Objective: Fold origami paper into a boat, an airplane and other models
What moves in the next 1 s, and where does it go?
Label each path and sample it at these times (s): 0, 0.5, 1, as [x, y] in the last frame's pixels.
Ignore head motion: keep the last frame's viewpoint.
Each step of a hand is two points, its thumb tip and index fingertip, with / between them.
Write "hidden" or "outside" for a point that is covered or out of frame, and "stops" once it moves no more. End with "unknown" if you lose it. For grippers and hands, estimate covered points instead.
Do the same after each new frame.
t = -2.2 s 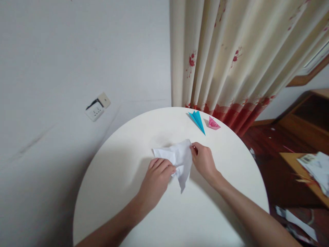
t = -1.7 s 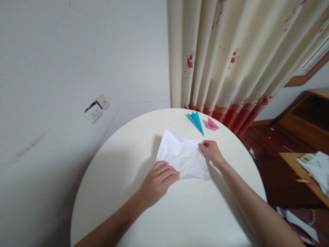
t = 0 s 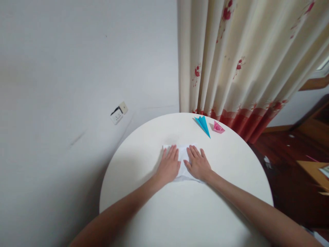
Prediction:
left hand: [179, 161]/[178, 150] [174, 174]/[170, 156] [178, 186]/[183, 173]
right hand: [185, 161]/[188, 149] [193, 151]/[193, 141] [187, 160]/[184, 150]

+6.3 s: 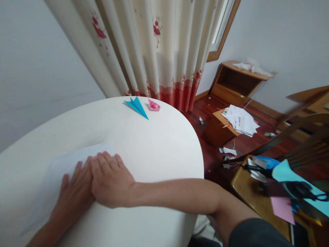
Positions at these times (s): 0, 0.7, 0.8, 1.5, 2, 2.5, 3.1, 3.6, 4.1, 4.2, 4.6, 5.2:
white paper sheet: [64, 172] [74, 182] [55, 181] outside outside stops
blue origami paper: [137, 106] [137, 106] [137, 106] [133, 109] [99, 134] [90, 147] [97, 147] [103, 141] [116, 142] [118, 143] [113, 143] [115, 145]
left hand: [96, 183]/[99, 161] [66, 172]/[68, 158] [89, 172]/[92, 158] [67, 166]/[73, 156] [95, 163]/[103, 157] [91, 168]/[92, 176] [93, 168]/[97, 160] [100, 170]/[98, 156] [102, 170]/[99, 154] [98, 169]/[105, 160] [86, 166]/[91, 156] [90, 168]/[98, 157]
right hand: [95, 179]/[96, 158] [95, 178]/[95, 159] [93, 177]/[92, 160] [144, 118]/[142, 118] [109, 144]/[115, 148] [87, 177]/[101, 179] [96, 168]/[110, 167] [89, 173]/[101, 164] [96, 163]/[101, 172] [97, 163]/[101, 172] [97, 164]/[99, 170] [101, 164]/[106, 174]

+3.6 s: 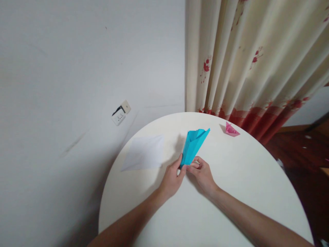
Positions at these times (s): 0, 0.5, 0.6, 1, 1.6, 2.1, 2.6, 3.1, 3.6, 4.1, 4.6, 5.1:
blue origami paper: [193, 145] [202, 149] [203, 151] [200, 149] [202, 152] [206, 155] [202, 156] [199, 153] [186, 147] [189, 150] stops
left hand: [185, 165]/[183, 153] [186, 166]/[186, 152] [184, 164]/[188, 159] [181, 158]/[181, 151] [184, 162]/[187, 155] [187, 167]/[189, 163] [182, 160]/[183, 166] [182, 159]/[185, 154] [174, 154]/[175, 151] [176, 155]/[178, 152] [173, 153]/[175, 150] [168, 152]/[171, 153]
right hand: [186, 166]/[190, 162] [190, 161]/[187, 168] [190, 161]/[187, 168] [189, 162]/[186, 165] [191, 162]/[189, 172] [190, 162]/[189, 162] [188, 164]/[189, 158] [190, 162]/[194, 169] [210, 149]/[217, 145] [190, 163]/[190, 161] [189, 166]/[187, 166] [209, 157]/[209, 158]

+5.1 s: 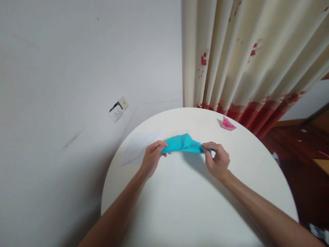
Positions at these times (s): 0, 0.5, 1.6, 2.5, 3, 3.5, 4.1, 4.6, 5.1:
blue origami paper: [184, 144] [172, 173] [131, 159] [138, 160] [141, 161] [142, 161] [141, 153] [134, 154] [142, 154]
left hand: [164, 145]/[168, 146] [143, 141]/[144, 149] [147, 147]/[149, 140] [135, 141]/[134, 134] [136, 138]/[135, 136] [144, 146]/[144, 142] [143, 135]/[142, 131] [149, 146]/[150, 138] [136, 143]/[133, 136]
right hand: [205, 149]/[204, 149] [196, 136]/[197, 134] [148, 139]/[147, 132] [153, 146]/[158, 136] [162, 141]/[163, 136] [165, 141]/[162, 139] [166, 141]/[163, 139] [150, 149]/[144, 144] [151, 145]/[156, 135]

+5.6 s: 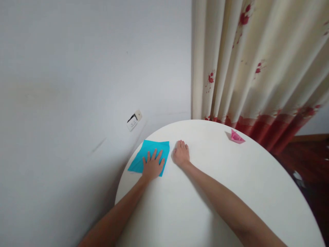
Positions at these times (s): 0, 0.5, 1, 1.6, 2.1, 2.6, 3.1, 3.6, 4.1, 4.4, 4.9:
blue origami paper: [150, 155] [143, 151] [147, 151] stops
pink origami paper: [236, 137] [237, 134] [223, 142] [193, 162] [193, 162] [194, 162] [189, 156] [191, 159] [191, 159] [191, 157] [184, 162]
left hand: [164, 160]/[162, 151] [157, 146]/[156, 138] [193, 160]/[196, 163] [190, 162]/[192, 162] [188, 161]/[188, 165] [191, 162]/[193, 164] [185, 154]/[184, 155] [185, 156]/[186, 155] [186, 156]/[186, 158] [185, 155]/[184, 156] [180, 151]/[177, 157]
right hand: [176, 149]/[178, 141] [237, 133]/[239, 129] [230, 142]/[231, 139] [197, 164]/[196, 163] [199, 166]/[198, 165] [200, 163]/[197, 159] [202, 157]/[201, 157] [197, 167]/[193, 168] [200, 163]/[197, 167] [205, 160]/[202, 161] [200, 173]/[195, 175]

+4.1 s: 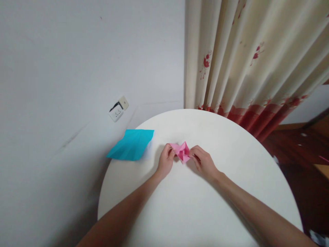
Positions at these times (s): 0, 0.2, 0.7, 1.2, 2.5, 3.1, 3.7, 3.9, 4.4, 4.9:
pink origami paper: [181, 152] [182, 150] [174, 154] [172, 157] [185, 157] [183, 148] stops
left hand: [177, 148]/[177, 150] [175, 147]/[174, 149] [170, 144]/[167, 150] [171, 143]/[167, 148] [182, 155]/[184, 157] [176, 148]/[173, 147] stops
right hand: [192, 156]/[188, 159] [196, 152]/[194, 154] [191, 167]/[186, 169] [186, 167]/[183, 170] [190, 154]/[190, 165] [193, 150]/[193, 158] [192, 154]/[189, 153] [189, 156]/[186, 153] [189, 158]/[187, 158] [196, 153]/[193, 155]

